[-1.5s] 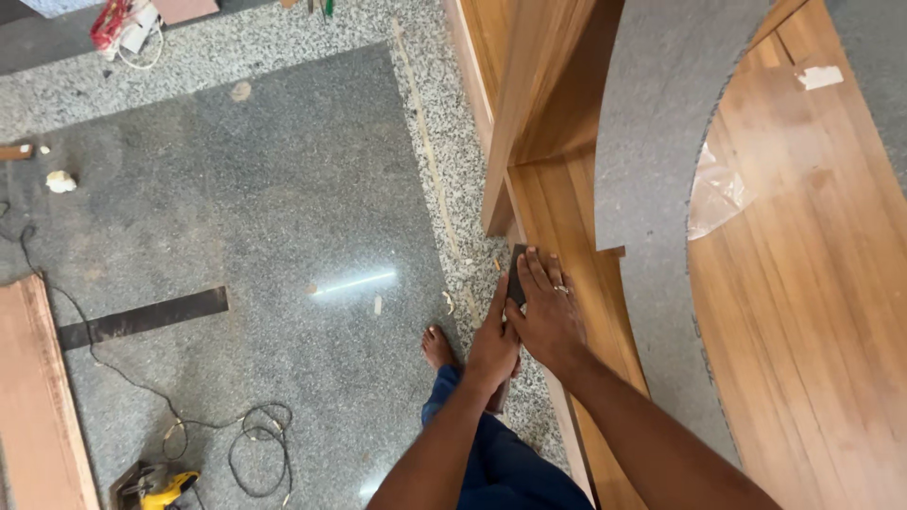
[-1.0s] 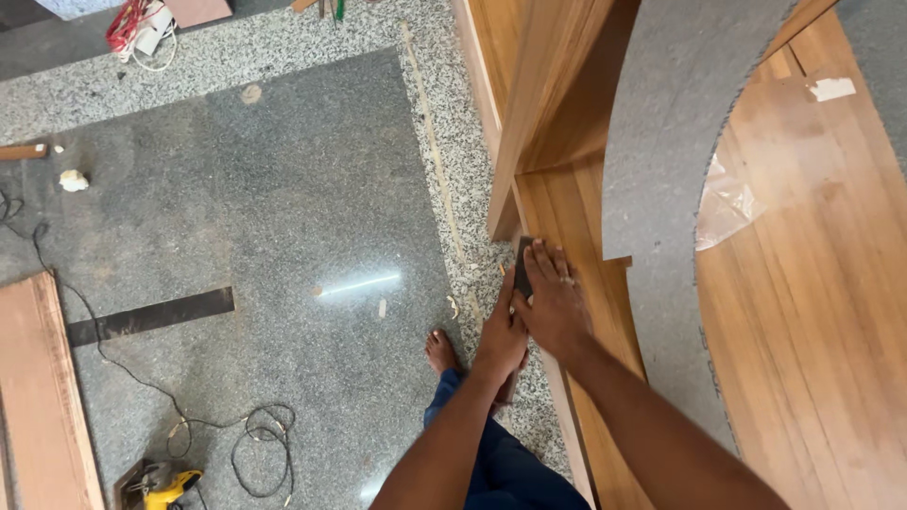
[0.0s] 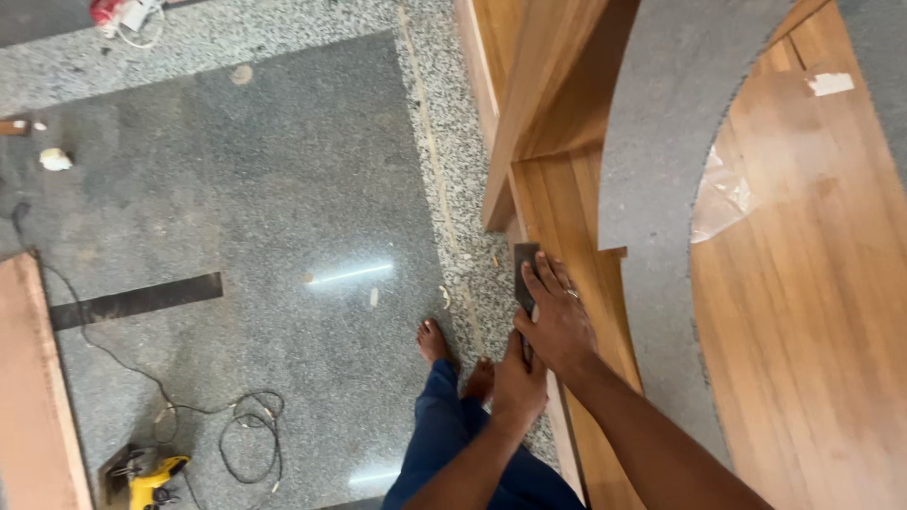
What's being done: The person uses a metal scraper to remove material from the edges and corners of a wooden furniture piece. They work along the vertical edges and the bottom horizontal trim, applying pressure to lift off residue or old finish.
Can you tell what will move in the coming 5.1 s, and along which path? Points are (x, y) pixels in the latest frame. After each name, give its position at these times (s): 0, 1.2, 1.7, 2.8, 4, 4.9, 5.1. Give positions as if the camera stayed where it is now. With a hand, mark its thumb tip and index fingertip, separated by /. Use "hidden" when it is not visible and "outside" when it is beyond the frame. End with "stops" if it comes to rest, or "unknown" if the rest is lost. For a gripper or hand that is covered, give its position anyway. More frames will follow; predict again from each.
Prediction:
flat metal scraper with dark blue handle: (526, 302) (523, 299) (523, 296) (526, 297) (546, 304) (532, 299) (531, 295)
left hand: (541, 346)/(525, 325) (538, 345)/(522, 318) (535, 341)/(520, 311) (529, 338)/(523, 310) (556, 350)/(535, 318) (542, 331)/(527, 298) (536, 344)/(524, 306)

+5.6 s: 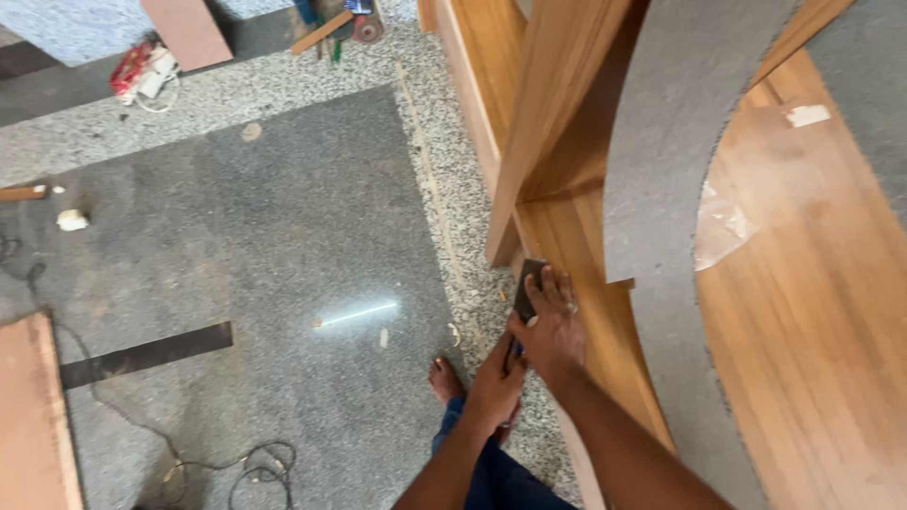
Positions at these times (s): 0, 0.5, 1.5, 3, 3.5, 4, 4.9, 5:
flat metal scraper with dark blue handle: (520, 315) (525, 307) (521, 303) (523, 289) (493, 313) (479, 290) (510, 274) (512, 272)
left hand: (522, 363)/(511, 326) (525, 353)/(514, 319) (524, 348)/(514, 319) (519, 333)/(511, 302) (496, 353)/(487, 333) (490, 306)/(491, 321) (513, 241)/(514, 234) (512, 239)/(513, 236)
right hand: (513, 319)/(529, 279) (514, 311)/(530, 271) (513, 305)/(527, 264) (511, 290)/(528, 254) (528, 283)/(543, 234) (499, 369)/(521, 316) (489, 329)/(503, 311) (490, 330)/(504, 313)

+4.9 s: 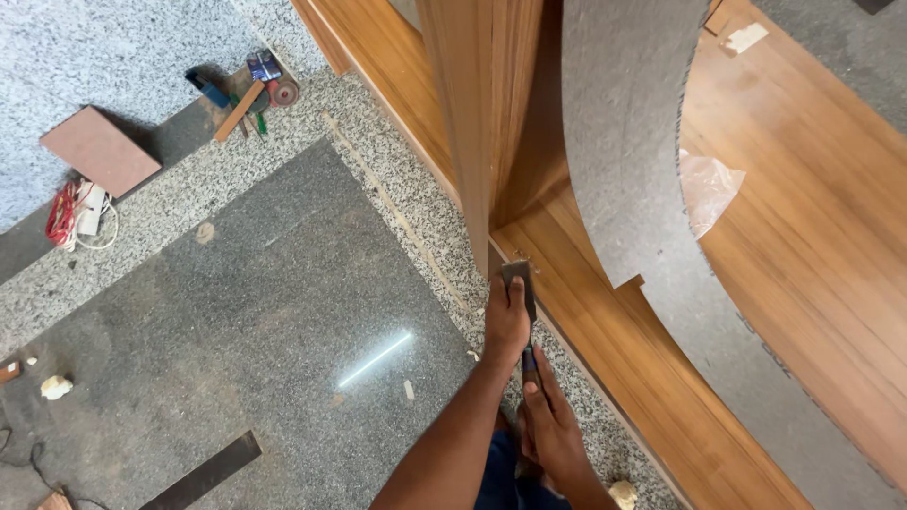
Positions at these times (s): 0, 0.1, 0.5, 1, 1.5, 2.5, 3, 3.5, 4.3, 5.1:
flat metal scraper with dark blue handle: (529, 317) (530, 314) (525, 318) (524, 317) (521, 309) (512, 298) (511, 293) (507, 294) (540, 331) (547, 321)
left hand: (518, 282)/(516, 272) (517, 281)/(515, 274) (513, 272)/(515, 270) (513, 267)/(513, 270) (513, 268)/(513, 276) (505, 257)/(504, 267) (503, 253)/(500, 262) (501, 245)/(499, 253) (477, 235)/(476, 228) (527, 284)/(526, 291)
right hand: (531, 388)/(536, 358) (532, 387)/(537, 359) (523, 382)/(527, 357) (521, 374)/(527, 353) (511, 375)/(516, 347) (504, 363)/(509, 338) (500, 356)/(505, 329) (502, 353)/(506, 327) (553, 406)/(559, 371) (568, 393)/(567, 369)

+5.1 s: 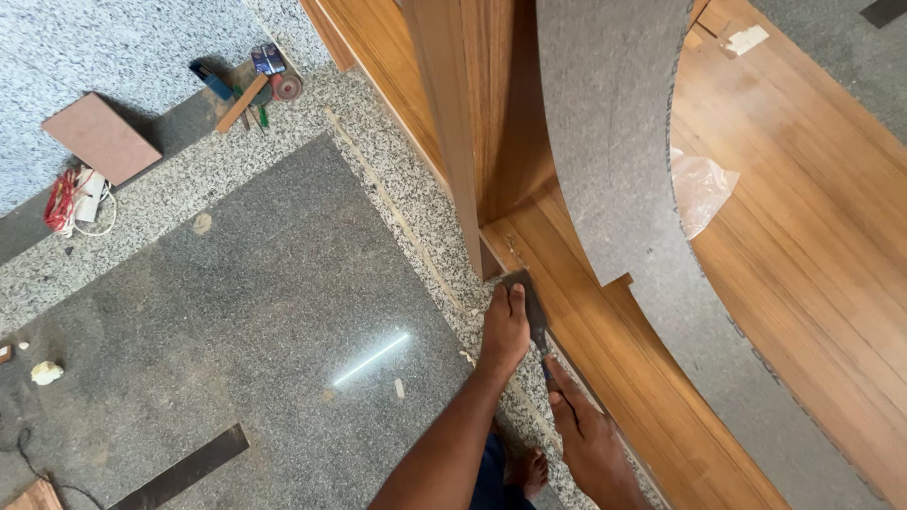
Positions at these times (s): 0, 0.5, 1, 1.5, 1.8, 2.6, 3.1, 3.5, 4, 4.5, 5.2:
flat metal scraper with dark blue handle: (537, 327) (538, 334) (524, 314) (525, 321) (522, 327) (519, 316) (513, 312) (519, 308) (508, 308) (509, 308) (534, 343)
left hand: (518, 289)/(518, 296) (515, 286)/(512, 291) (507, 279)/(513, 290) (502, 277)/(509, 287) (504, 280)/(506, 294) (502, 272)/(501, 276) (502, 269)/(504, 275) (501, 262)/(499, 266) (499, 263)/(501, 278) (492, 260)/(490, 274) (494, 250)/(483, 260)
right hand: (555, 401)/(555, 376) (549, 397)/(549, 365) (539, 384)/(541, 356) (533, 381)/(535, 350) (515, 377)/(520, 341) (511, 383)/(520, 351) (509, 385)/(517, 354) (510, 381)/(518, 350) (504, 373)/(513, 340) (503, 371)/(512, 338) (546, 406)/(551, 380)

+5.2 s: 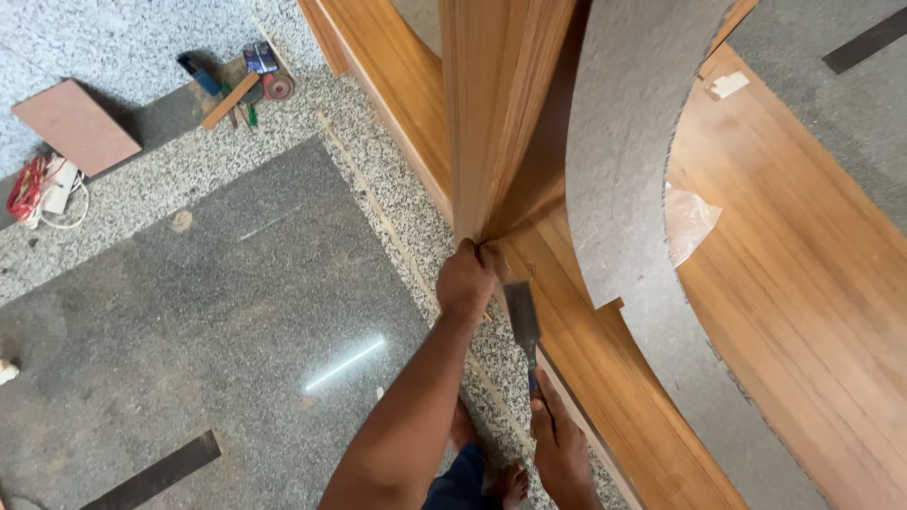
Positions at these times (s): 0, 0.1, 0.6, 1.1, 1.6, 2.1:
flat metal scraper with dark blue handle: (527, 339) (530, 339) (539, 324) (541, 324) (540, 321) (550, 315)
left hand: (492, 245)/(480, 255) (490, 246)/(481, 256) (481, 267)/(475, 281) (489, 254)/(480, 261) (489, 254)/(487, 265) (507, 285)/(503, 291)
right hand: (538, 401)/(542, 375) (544, 403)/(549, 377) (549, 383)/(555, 354) (551, 383)/(556, 351) (550, 386)/(559, 352) (573, 386)/(587, 349)

